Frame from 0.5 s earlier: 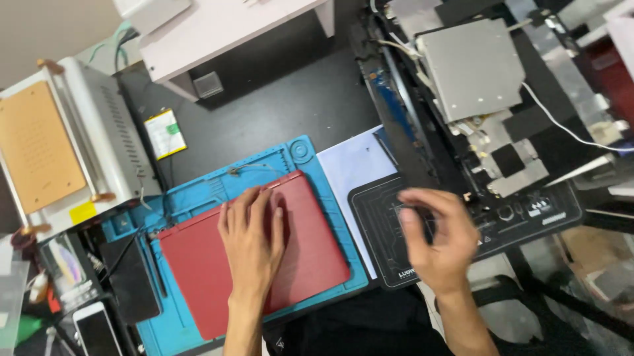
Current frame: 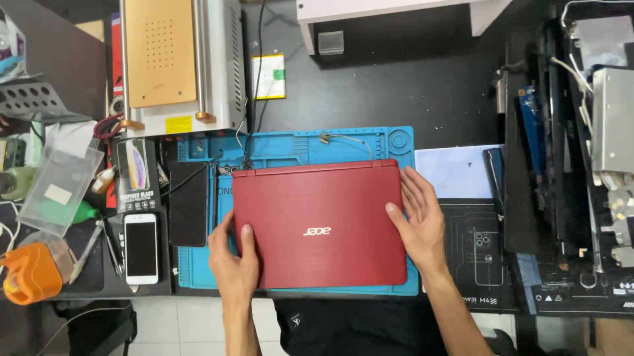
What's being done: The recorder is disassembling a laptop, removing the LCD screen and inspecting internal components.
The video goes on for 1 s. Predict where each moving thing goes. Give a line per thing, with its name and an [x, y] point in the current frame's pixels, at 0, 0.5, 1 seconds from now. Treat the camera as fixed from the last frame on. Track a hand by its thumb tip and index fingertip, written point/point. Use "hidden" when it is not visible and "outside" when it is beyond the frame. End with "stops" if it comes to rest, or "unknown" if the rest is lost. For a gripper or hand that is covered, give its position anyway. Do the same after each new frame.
red Acer laptop lid with attached cables: [319, 225] [319, 225] [342, 216]
left hand: [245, 227]/[227, 213] [249, 224]/[225, 197] [250, 218]/[256, 197]
right hand: [386, 206]/[406, 169] [394, 209]/[416, 174] [411, 193]/[428, 161]

